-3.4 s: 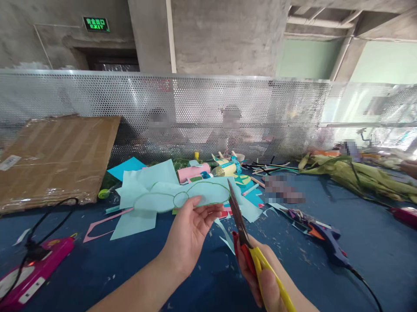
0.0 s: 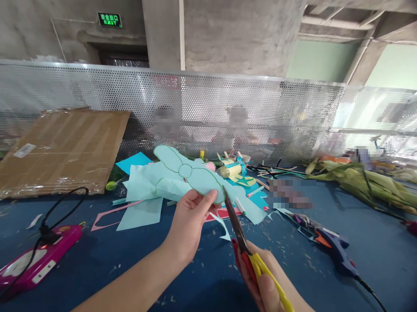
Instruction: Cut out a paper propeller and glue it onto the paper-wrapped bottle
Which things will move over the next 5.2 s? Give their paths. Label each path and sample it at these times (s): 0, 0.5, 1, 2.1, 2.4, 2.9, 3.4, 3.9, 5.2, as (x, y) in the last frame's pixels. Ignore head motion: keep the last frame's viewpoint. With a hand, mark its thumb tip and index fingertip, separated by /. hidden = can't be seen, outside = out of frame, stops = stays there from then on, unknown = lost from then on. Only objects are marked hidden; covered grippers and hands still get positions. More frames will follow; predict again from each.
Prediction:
light blue paper propeller: (186, 171) (181, 181) (182, 178) (187, 174) (185, 173) (183, 171) (183, 170) (186, 169) (199, 173)
left hand: (218, 191)/(218, 190) (226, 196)/(223, 197) (225, 197)/(223, 199) (219, 192)/(218, 194) (214, 188)/(216, 189) (215, 187)/(217, 189) (213, 188)/(216, 188) (216, 189)/(218, 191) (232, 208)/(227, 220)
right hand: (265, 280)/(236, 272) (267, 281)/(236, 265) (266, 276)/(239, 265) (266, 272)/(243, 272) (264, 275)/(241, 272) (260, 277)/(237, 273) (261, 277)/(244, 277) (264, 280)/(236, 271) unknown

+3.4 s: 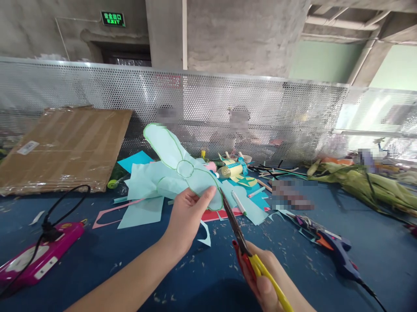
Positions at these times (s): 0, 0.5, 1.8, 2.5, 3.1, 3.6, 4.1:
light blue paper propeller: (185, 169) (188, 168) (201, 172) (189, 223) (192, 241) (194, 241) (197, 202)
yellow and red scissors: (246, 251) (246, 253) hidden outside outside outside (272, 298)
left hand: (214, 187)/(218, 188) (217, 189)/(220, 190) (234, 208)/(228, 220) (241, 276)/(238, 293) (242, 303)/outside (241, 292)/outside (240, 232)/(236, 243)
right hand: (262, 277)/(244, 277) (265, 281)/(237, 271) unknown

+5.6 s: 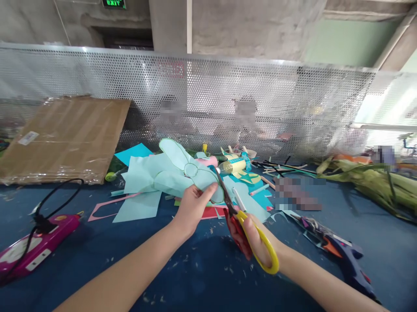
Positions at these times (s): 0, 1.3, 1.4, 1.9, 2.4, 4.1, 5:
left hand: (217, 185)/(219, 190) (218, 185)/(220, 186) (218, 185)/(220, 186) (219, 185)/(220, 186) (218, 185)/(220, 186) (206, 176)/(206, 182) (214, 180)/(213, 186)
right hand: (242, 218)/(237, 236) (242, 221)/(239, 237) (242, 222)/(239, 238) (242, 220)/(240, 239) (242, 219)/(241, 239) (239, 222)/(241, 240) (244, 229)/(241, 238)

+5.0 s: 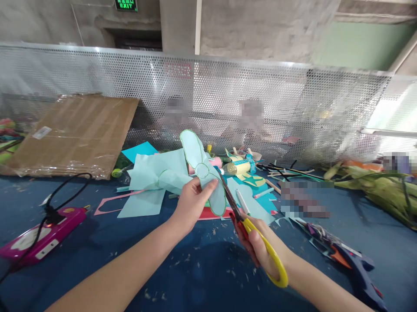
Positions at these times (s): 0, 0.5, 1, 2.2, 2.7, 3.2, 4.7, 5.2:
light blue paper propeller: (202, 171) (202, 171) (203, 169) (204, 166) (204, 165) (210, 170) (213, 174) (213, 173)
left hand: (219, 180)/(218, 185) (218, 180)/(217, 186) (215, 178)/(214, 187) (210, 172)/(205, 187) (210, 173)/(209, 184) (216, 178)/(217, 184) (220, 181)/(220, 189) (217, 180)/(218, 188)

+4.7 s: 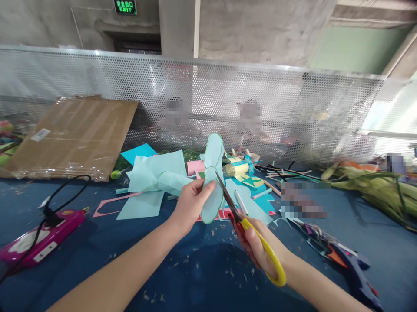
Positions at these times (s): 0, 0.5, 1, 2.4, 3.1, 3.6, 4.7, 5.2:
light blue paper propeller: (211, 175) (211, 175) (211, 175) (214, 179) (213, 179) (214, 181) (218, 187) (218, 186)
left hand: (219, 182)/(219, 190) (215, 181)/(216, 189) (215, 181)/(216, 189) (216, 179)/(212, 189) (216, 180)/(214, 188) (219, 184)/(217, 190) (225, 189)/(220, 199) (224, 189)/(222, 195)

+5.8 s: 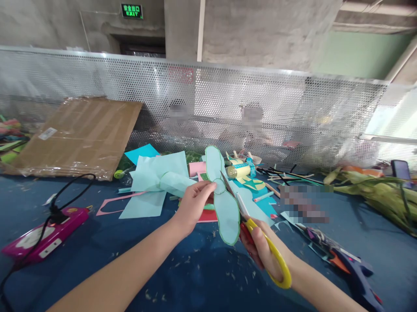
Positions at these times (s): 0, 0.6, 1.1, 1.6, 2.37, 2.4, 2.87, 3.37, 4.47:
light blue paper propeller: (219, 187) (217, 186) (215, 186) (214, 186) (212, 186) (212, 186) (221, 196) (229, 200) (232, 202)
yellow and red scissors: (246, 221) (244, 223) (244, 223) (244, 224) (243, 224) (243, 224) (243, 222) (249, 222) (258, 229)
left hand: (218, 184)/(216, 197) (214, 183)/(210, 196) (213, 181)/(213, 192) (213, 181)/(210, 193) (212, 177)/(213, 184) (213, 178)/(213, 183) (223, 188)/(221, 188) (229, 193)/(228, 194) (232, 196)/(230, 197)
right hand: (252, 226)/(246, 242) (250, 228)/(245, 244) (251, 230)/(246, 244) (247, 230)/(244, 244) (247, 232)/(247, 245) (247, 233)/(246, 245) (244, 236)/(228, 228) (247, 233)/(237, 237) (255, 228)/(246, 242)

